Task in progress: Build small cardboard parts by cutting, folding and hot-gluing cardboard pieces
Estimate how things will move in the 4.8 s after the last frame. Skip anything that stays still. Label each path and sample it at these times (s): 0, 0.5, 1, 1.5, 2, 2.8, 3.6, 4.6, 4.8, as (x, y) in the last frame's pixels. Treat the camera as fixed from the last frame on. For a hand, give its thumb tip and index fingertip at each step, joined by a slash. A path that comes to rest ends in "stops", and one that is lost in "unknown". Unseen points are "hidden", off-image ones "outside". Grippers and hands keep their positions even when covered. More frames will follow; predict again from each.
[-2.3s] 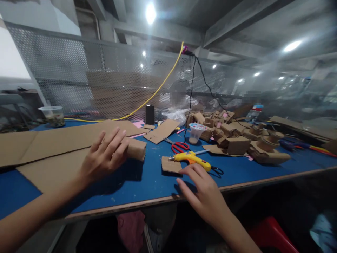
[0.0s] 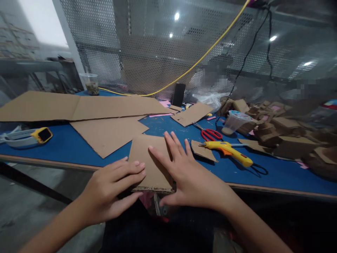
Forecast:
folded cardboard piece: (151, 163) (148, 163) (156, 153) (200, 111) (216, 88) (217, 93) (198, 72) (185, 75) (185, 75)
left hand: (136, 185)/(146, 175) (134, 184)/(151, 135) (146, 172)/(152, 114) (193, 108)/(203, 60) (214, 115)/(201, 45) (210, 123)/(225, 48) (193, 101)/(225, 44) (181, 100)/(202, 58) (181, 100)/(204, 58)
right hand: (160, 203)/(149, 147) (156, 194)/(148, 150) (165, 185)/(159, 133) (199, 132)/(201, 89) (197, 123)/(243, 65) (194, 127)/(245, 75) (214, 88)/(209, 79) (194, 79)/(197, 85) (196, 78)/(199, 84)

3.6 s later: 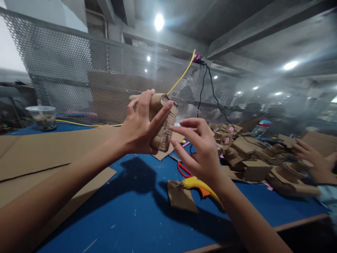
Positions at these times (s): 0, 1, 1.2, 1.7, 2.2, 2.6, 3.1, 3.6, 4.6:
folded cardboard piece: (158, 119) (149, 118) (149, 118) (149, 118) (148, 117) (148, 117) (152, 124) stops
left hand: (160, 143)/(174, 102) (149, 140)/(161, 105) (149, 140)/(162, 105) (150, 140)/(160, 104) (152, 140)/(159, 100) (148, 141)/(154, 100) (149, 146)/(163, 108) stops
right hand: (174, 138)/(167, 129) (157, 123)/(160, 128) (158, 123)/(162, 129) (157, 122)/(162, 131) (161, 123)/(159, 124) (162, 118)/(167, 118) (159, 124)/(164, 129) stops

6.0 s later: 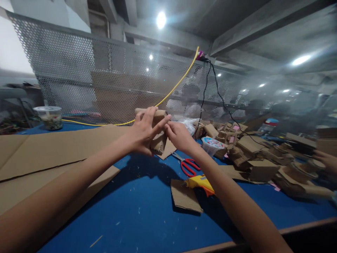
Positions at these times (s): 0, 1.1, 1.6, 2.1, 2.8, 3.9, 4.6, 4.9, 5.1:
folded cardboard piece: (156, 129) (156, 130) (145, 134) (140, 169) (144, 165) (144, 165) (142, 176) stops
yellow hot glue gun: (202, 183) (202, 183) (202, 183) (208, 184) (212, 173) (221, 179) (189, 174) (186, 175) (186, 174)
left hand: (152, 152)/(169, 117) (151, 154)/(164, 110) (141, 153)/(155, 115) (124, 193)/(156, 151) (189, 175)/(192, 173) (169, 151)/(172, 133) (155, 173)/(157, 161) stops
right hand: (163, 125)/(165, 135) (168, 123)/(175, 131) (177, 142)/(174, 142) (204, 184)/(219, 184) (210, 190)/(205, 183) (208, 190)/(211, 190) (177, 181)/(184, 188) (172, 181)/(181, 190) (171, 181)/(182, 190)

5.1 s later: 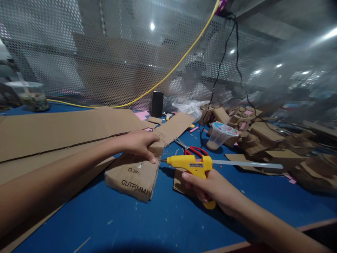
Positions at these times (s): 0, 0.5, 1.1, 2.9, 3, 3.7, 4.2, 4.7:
folded cardboard piece: (136, 169) (135, 169) (134, 168) (137, 166) (136, 168) (131, 182) (129, 186) (133, 169)
yellow hot glue gun: (195, 168) (195, 170) (196, 173) (212, 184) stops
right hand: (175, 174)/(187, 184) (177, 176)/(185, 184) (177, 180)/(189, 191) (145, 213)/(135, 188) (142, 214)/(133, 191) (146, 200)/(136, 186) (146, 205)/(145, 194) (150, 195)/(147, 188)

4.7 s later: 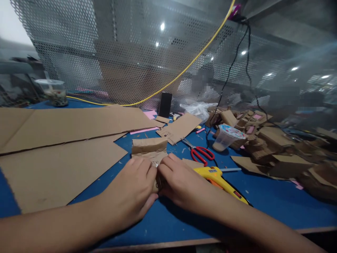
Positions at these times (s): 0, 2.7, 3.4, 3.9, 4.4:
folded cardboard piece: (150, 160) (145, 131) (145, 138) (146, 145) (163, 124)
red-handled scissors: (199, 152) (177, 206) (184, 192) (159, 158) (200, 125)
left hand: (155, 190)/(153, 180) (139, 133)/(137, 132) unknown
right hand: (161, 185)/(158, 179) (156, 194)/(161, 201) (160, 187)/(162, 193) (137, 154)/(164, 144) (177, 117)/(182, 120)

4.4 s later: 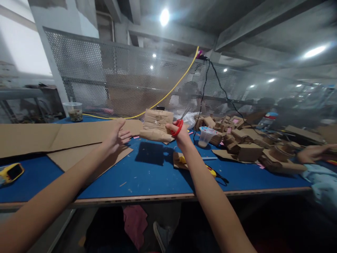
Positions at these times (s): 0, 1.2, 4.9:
folded cardboard piece: (157, 126) (98, 119) (130, 99)
red-handled scissors: (180, 124) (156, 141) hidden
left hand: (125, 120)/(126, 125) (119, 120)/(124, 123) (124, 110)/(121, 112)
right hand: (165, 120)/(169, 122) (151, 134)/(152, 133) unknown

